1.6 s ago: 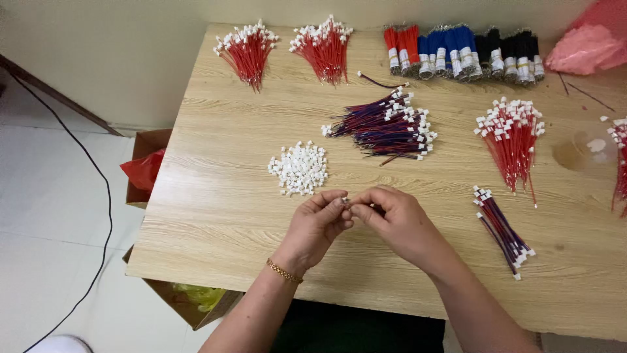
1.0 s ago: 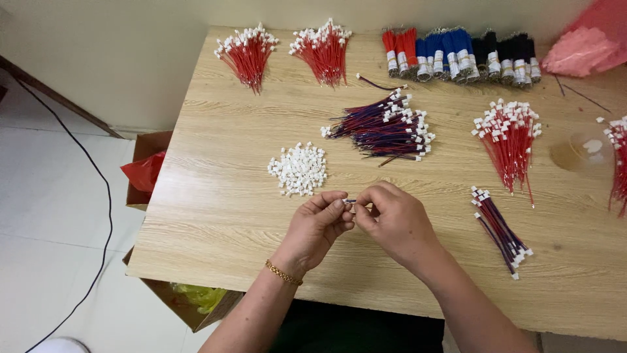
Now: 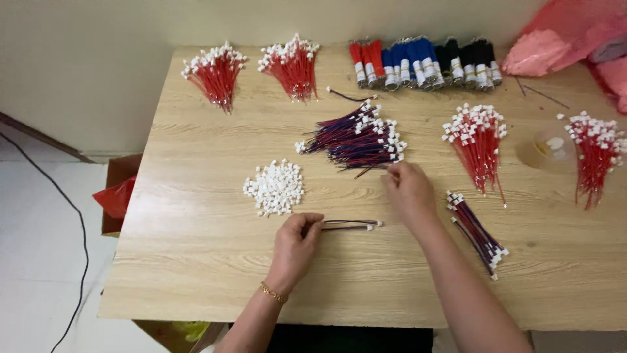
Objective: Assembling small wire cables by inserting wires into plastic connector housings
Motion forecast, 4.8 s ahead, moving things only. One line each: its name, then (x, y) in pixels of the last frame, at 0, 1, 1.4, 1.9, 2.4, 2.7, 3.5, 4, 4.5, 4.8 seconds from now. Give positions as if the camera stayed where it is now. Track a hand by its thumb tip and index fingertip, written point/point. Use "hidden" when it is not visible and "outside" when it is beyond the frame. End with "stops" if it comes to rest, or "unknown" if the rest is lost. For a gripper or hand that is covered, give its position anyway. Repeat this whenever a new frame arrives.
red and blue cable with white plug: (351, 222) (345, 233) stops
red and blue cable with white plug: hidden (349, 208) (347, 211) (337, 222) (335, 220) (335, 221) (331, 220) (326, 228) (338, 227) (338, 228)
left hand: (321, 224)/(322, 218) (351, 214)/(357, 196) (315, 221)/(321, 221) (324, 225)/(327, 225) (325, 221)/(326, 219) (322, 218)/(324, 217) (316, 215)/(321, 215) (315, 229)/(317, 229) (288, 218)/(285, 208) (292, 214)/(289, 211)
right hand: (388, 182)/(391, 172) (361, 211)/(362, 200) (375, 213)/(377, 194) (334, 223)/(333, 223) (337, 224)/(339, 226) (340, 220)/(339, 223) (334, 219)/(333, 225) (328, 229)/(326, 227) (336, 234)/(335, 234) (335, 237)/(333, 238)

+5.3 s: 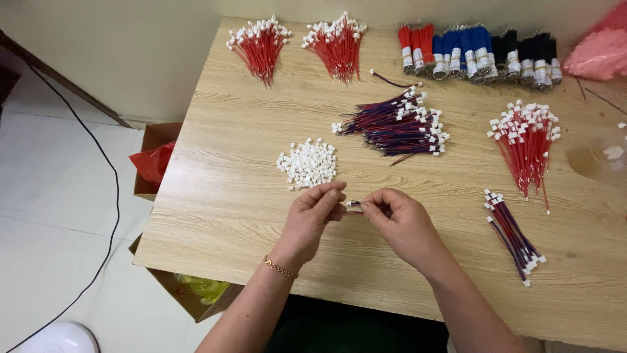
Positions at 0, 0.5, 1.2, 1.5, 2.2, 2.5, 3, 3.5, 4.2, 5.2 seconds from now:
red and blue cable with white plug: (366, 205) (369, 206) (369, 206) (370, 206) (374, 207) (374, 208) (374, 206) (367, 206) (373, 199) (377, 218)
small white connector housing: (341, 197) (350, 201) (353, 203) (356, 204) (355, 202) (352, 201) (353, 201) (354, 202) (344, 203) hidden
left hand: (336, 193)/(342, 186) (343, 196)/(351, 193) (346, 198)/(355, 197) (349, 200)/(356, 198) (349, 198)/(355, 198) (345, 196)/(352, 195) (347, 198)/(353, 196) (351, 202)/(354, 199) (344, 201)/(340, 192) (371, 188)/(369, 156)
right hand: (365, 207)/(364, 208) (366, 210)/(368, 211) (368, 211)/(371, 215) (370, 212)/(372, 214) (365, 207)/(362, 205) (363, 209)/(363, 209) (368, 206)/(372, 209) (361, 205)/(368, 211) (426, 150)/(434, 146) (424, 168)/(421, 154)

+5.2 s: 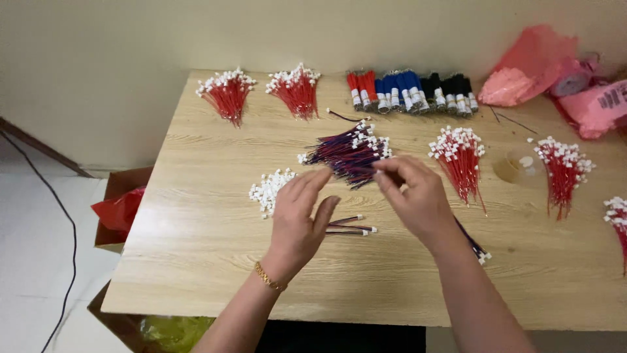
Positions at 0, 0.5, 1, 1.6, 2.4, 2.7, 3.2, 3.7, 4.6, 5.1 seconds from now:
red and blue cable with white plug: (355, 176) (351, 203) (345, 204) (336, 213) (331, 214) (331, 216) (331, 215) (326, 222) (330, 219) (334, 220)
left hand: (337, 197)/(331, 170) (339, 212)/(344, 209) (317, 214)/(323, 217) (325, 217)/(325, 212) (322, 212)/(325, 212) (319, 212)/(322, 212) (322, 212)/(325, 213) (315, 220)/(319, 219) (269, 211)/(267, 209) (311, 214)/(318, 211)
right hand: (380, 177)/(376, 165) (366, 202)/(361, 192) (375, 192)/(371, 182) (341, 214)/(337, 215) (334, 215)/(332, 218) (333, 216)/(332, 222) (334, 216)/(333, 215) (331, 221)/(326, 220) (327, 221)/(326, 222) (336, 224)/(336, 226)

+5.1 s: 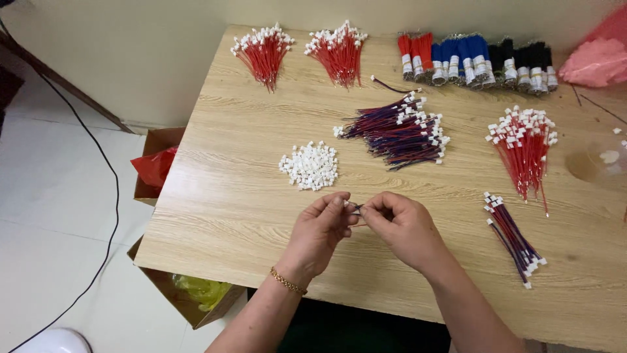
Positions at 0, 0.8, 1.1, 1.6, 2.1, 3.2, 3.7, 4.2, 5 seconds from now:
left hand: (339, 199)/(347, 197) (343, 201)/(351, 199) (345, 203)/(351, 201) (342, 203)/(350, 201) (342, 204)/(350, 203) (345, 198)/(350, 196) (341, 193)/(348, 191) (343, 195)/(350, 193) (352, 202)/(354, 199)
right hand: (366, 213)/(366, 215) (367, 215)/(369, 218) (368, 215)/(370, 217) (367, 217)/(369, 217) (364, 216)/(368, 219) (361, 202)/(358, 203) (359, 207)/(358, 204) (366, 203)/(370, 206) (368, 200)/(368, 199)

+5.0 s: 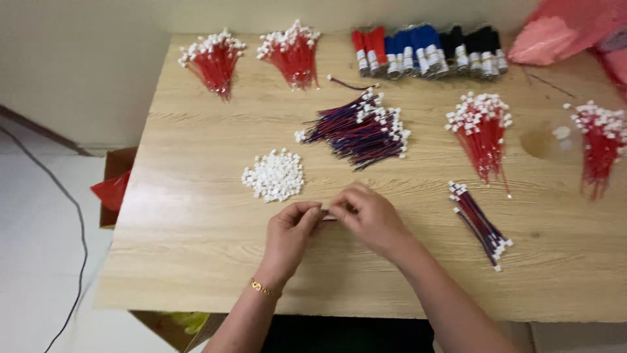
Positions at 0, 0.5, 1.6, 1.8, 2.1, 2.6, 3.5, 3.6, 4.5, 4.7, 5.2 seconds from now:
red and blue cable with white plug: hidden hidden (376, 147) (346, 186) (340, 206) (341, 197) (329, 212) (330, 211) (326, 210) stops
small white connector housing: (322, 209) (310, 215) hidden hidden hidden hidden hidden hidden hidden hidden hidden
left hand: (318, 209)/(321, 206) (308, 216)/(309, 210) (326, 191)/(316, 168) (353, 198)/(345, 167) (340, 209)/(346, 201) (308, 209)/(313, 212) (317, 214)/(319, 213) (317, 214)/(319, 214) (314, 209)/(318, 209) (315, 209)/(319, 210) (310, 209)/(314, 209)
right hand: (332, 207)/(332, 206) (396, 153)/(407, 145) (398, 149)/(400, 135) (361, 191)/(361, 166) (346, 212)/(347, 191) (374, 186)/(374, 175) (333, 214)/(333, 217) (335, 215)/(333, 218) (331, 212)/(331, 213) (329, 214)/(329, 215) (329, 212)/(324, 204)

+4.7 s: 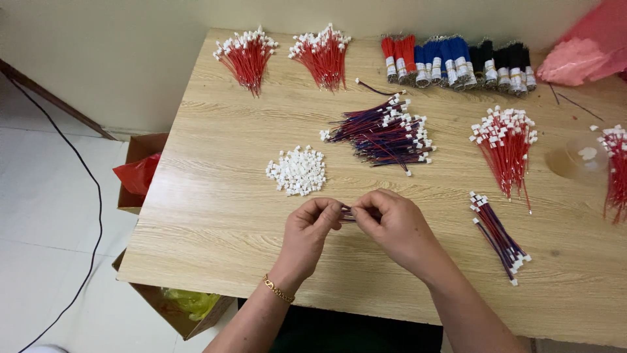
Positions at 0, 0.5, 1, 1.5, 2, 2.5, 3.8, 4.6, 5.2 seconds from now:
left hand: (339, 203)/(342, 205) (335, 203)/(338, 204) (333, 205)/(342, 207) (336, 207)/(341, 208) (313, 205)/(315, 200) (292, 196)/(287, 192) (328, 209)/(333, 206) (334, 214)/(339, 208) (338, 214)/(344, 210)
right hand: (355, 209)/(354, 211) (354, 207)/(349, 200) (350, 209)/(351, 210) (350, 216)/(352, 216) (354, 219)/(352, 221) stops

